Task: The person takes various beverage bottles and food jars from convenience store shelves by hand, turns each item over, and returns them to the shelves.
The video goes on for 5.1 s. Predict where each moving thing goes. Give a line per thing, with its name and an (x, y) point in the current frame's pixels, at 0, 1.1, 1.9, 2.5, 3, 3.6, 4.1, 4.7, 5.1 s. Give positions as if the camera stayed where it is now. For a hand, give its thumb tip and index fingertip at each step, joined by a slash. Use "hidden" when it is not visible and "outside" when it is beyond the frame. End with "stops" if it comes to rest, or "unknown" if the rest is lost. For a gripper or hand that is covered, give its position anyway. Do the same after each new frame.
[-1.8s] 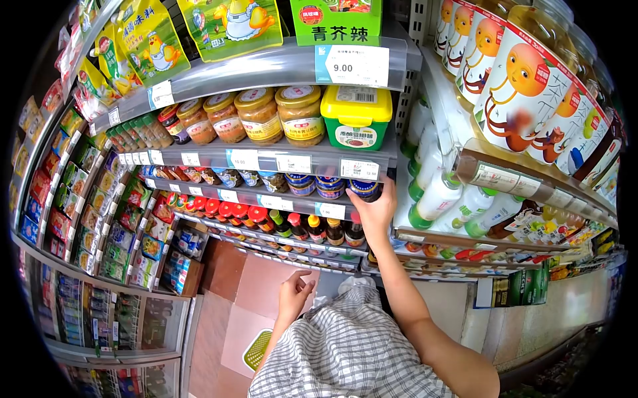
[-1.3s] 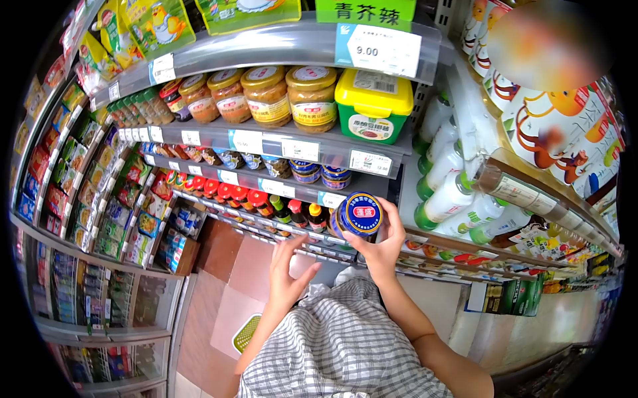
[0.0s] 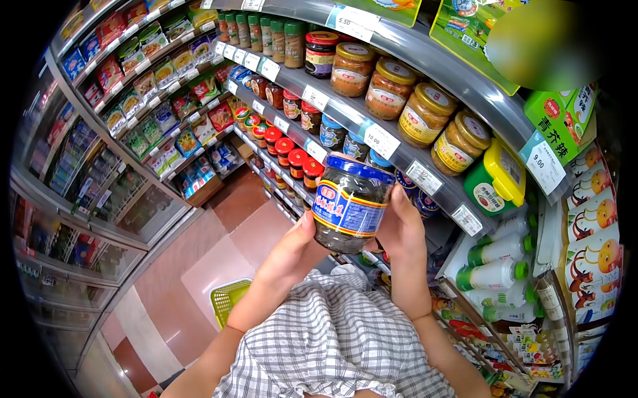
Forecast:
dark-blue-lidded jar of olive vegetables: (351, 204) (325, 191) (305, 212) (298, 218) (302, 221) (310, 217) (325, 222) (334, 221) (333, 219)
left hand: (297, 212)/(352, 199) (343, 241)/(295, 160) (315, 248)/(292, 180) (310, 250)/(275, 182) (297, 252)/(288, 185) (307, 243)/(300, 182) (324, 258)/(307, 169) (329, 250)/(322, 183) (328, 247)/(326, 183)
right hand: (400, 185)/(347, 166) (361, 171)/(327, 161) (325, 244)/(329, 148) (312, 251)/(311, 168) (321, 248)/(312, 187) (318, 262)/(320, 175) (331, 260)/(345, 183) (341, 266)/(355, 179) (336, 261)/(346, 179)

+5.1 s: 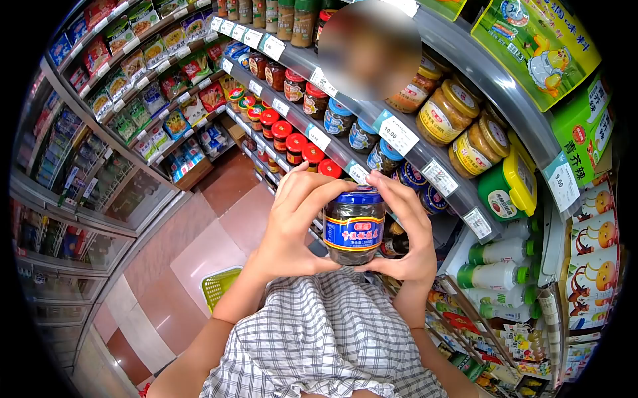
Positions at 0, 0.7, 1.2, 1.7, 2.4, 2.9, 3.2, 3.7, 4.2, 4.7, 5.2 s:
dark-blue-lidded jar of olive vegetables: (354, 226) (356, 227) (357, 230) (358, 226) (366, 226) (382, 232) (381, 220) (379, 219) (383, 237) (397, 251) (442, 244)
left hand: (345, 254)/(350, 187) (337, 258)/(347, 174) (338, 262)/(343, 187) (341, 253)/(354, 192) (340, 254)/(363, 200) (348, 255)/(381, 215) (358, 247)/(392, 205) (363, 249)/(394, 208) (357, 266)/(392, 220) (362, 267)/(408, 240) (372, 266)/(418, 227)
right hand: (354, 269)/(373, 183) (360, 260)/(380, 187) (358, 265)/(382, 190) (358, 257)/(373, 184) (370, 286)/(390, 184) (402, 250)/(374, 190) (382, 232)/(379, 186) (369, 229)/(393, 189) (395, 239)/(380, 197) (394, 262)/(398, 222) (429, 253)/(450, 231)

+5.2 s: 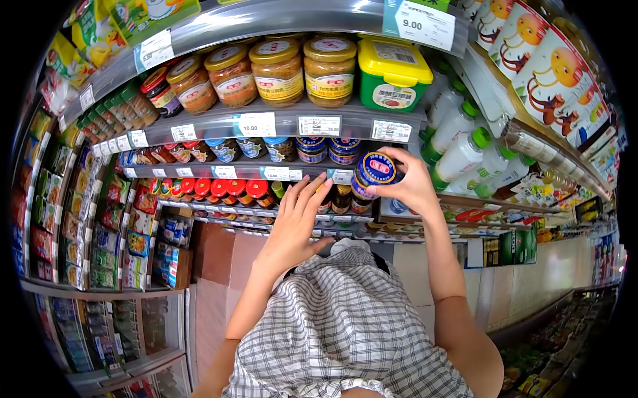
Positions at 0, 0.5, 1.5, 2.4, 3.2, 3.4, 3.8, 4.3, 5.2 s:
dark-blue-lidded jar of olive vegetables: (374, 175) (381, 153) stops
left hand: (329, 241)/(330, 181) (328, 239)/(331, 187) (324, 236)/(324, 191) (357, 152)/(345, 131) (348, 181)/(348, 147) (341, 184)/(332, 146) (298, 164)/(300, 140) (306, 170)/(313, 144) (298, 186)/(285, 155)
right hand: (370, 192)/(376, 157) (375, 161)/(385, 140) (372, 157)/(383, 135) (379, 177)/(391, 147) (366, 185)/(374, 151) (357, 185)/(360, 150) (337, 185)/(334, 150) (337, 185)/(334, 150) (320, 189)/(315, 154)

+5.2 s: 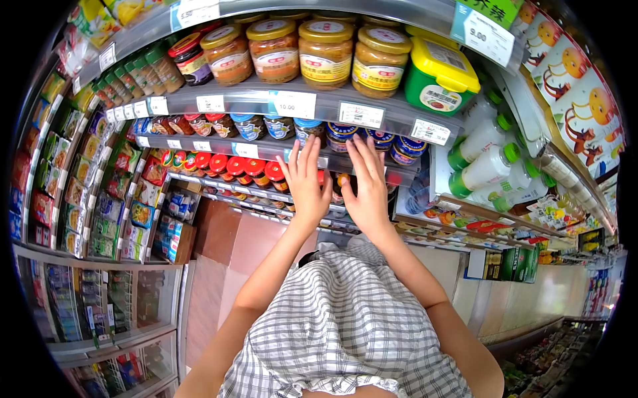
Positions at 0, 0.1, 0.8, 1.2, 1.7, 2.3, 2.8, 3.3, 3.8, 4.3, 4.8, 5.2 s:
light-blue-lidded jar of pickled vegetables: (310, 131) (310, 131) (304, 132) (308, 132) (311, 139) (299, 196) (307, 227) (311, 214) (316, 202) (320, 210) (302, 197) (274, 193)
left hand: (325, 174)/(317, 140) (313, 171)/(297, 143) (315, 141)/(286, 117) (316, 135)/(292, 120) (319, 149)/(292, 124) (300, 225)/(262, 169) (304, 257)/(275, 197) (307, 254)/(279, 179) (321, 207)/(283, 183) (317, 214)/(285, 184) (315, 226)/(274, 187) (307, 223)/(247, 185)
right hand: (349, 180)/(351, 143) (337, 175)/(332, 139) (312, 155)/(305, 122) (312, 164)/(307, 132) (333, 169)/(321, 132) (305, 232)/(281, 156) (309, 266)/(272, 210) (305, 258)/(279, 195) (278, 235)/(302, 172) (285, 251)/(306, 176) (285, 236)/(282, 170) (254, 205)/(252, 163)

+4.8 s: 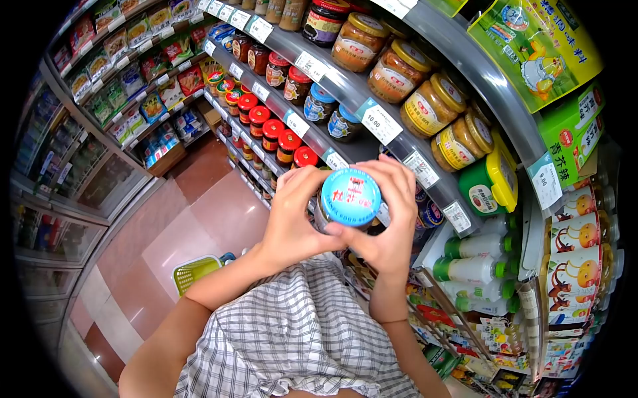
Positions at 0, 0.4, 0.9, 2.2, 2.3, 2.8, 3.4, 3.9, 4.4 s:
light-blue-lidded jar of pickled vegetables: (348, 202) (331, 184) (353, 186) (353, 202) (353, 202) (353, 202) (360, 213) (361, 207) (349, 192)
left hand: (343, 233)/(335, 179) (348, 227)/(319, 161) (350, 243)/(325, 184) (346, 255)/(316, 182) (347, 252)/(314, 179) (343, 247)/(307, 179) (350, 252)/(309, 205) (355, 243)/(317, 201) (344, 228)/(311, 172)
right hand: (324, 226)/(358, 172) (330, 185)/(338, 148) (385, 161)/(345, 128) (403, 244)/(377, 131) (402, 236)/(380, 129) (409, 229)/(379, 128) (417, 238)/(374, 140) (418, 231)/(375, 138) (345, 217)/(371, 133)

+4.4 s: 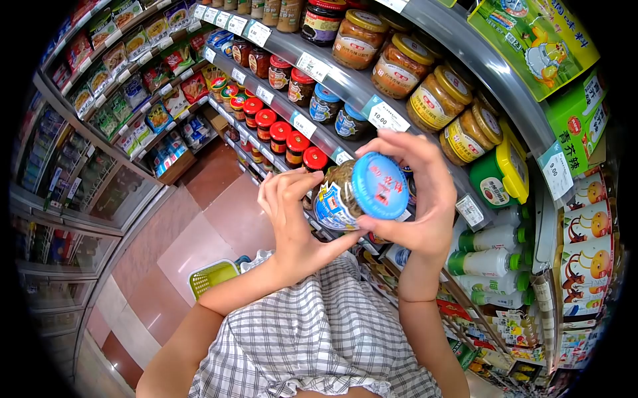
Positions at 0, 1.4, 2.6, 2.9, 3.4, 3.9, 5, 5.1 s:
light-blue-lidded jar of pickled vegetables: (359, 193) (326, 180) (347, 148) (350, 143) (355, 139) (356, 141) (344, 144) (344, 144)
left hand: (356, 229)/(319, 175) (334, 208)/(316, 164) (323, 154)/(355, 154) (326, 154)/(357, 154) (326, 160)/(354, 160) (324, 165)/(351, 165) (321, 170)/(349, 170) unknown
right hand: (356, 219)/(377, 134) (340, 196)/(355, 160) (362, 167)/(367, 139) (363, 161)/(373, 130) (371, 148)/(378, 125) (375, 147)/(381, 127) (385, 154)/(380, 133) (379, 151)/(379, 131)

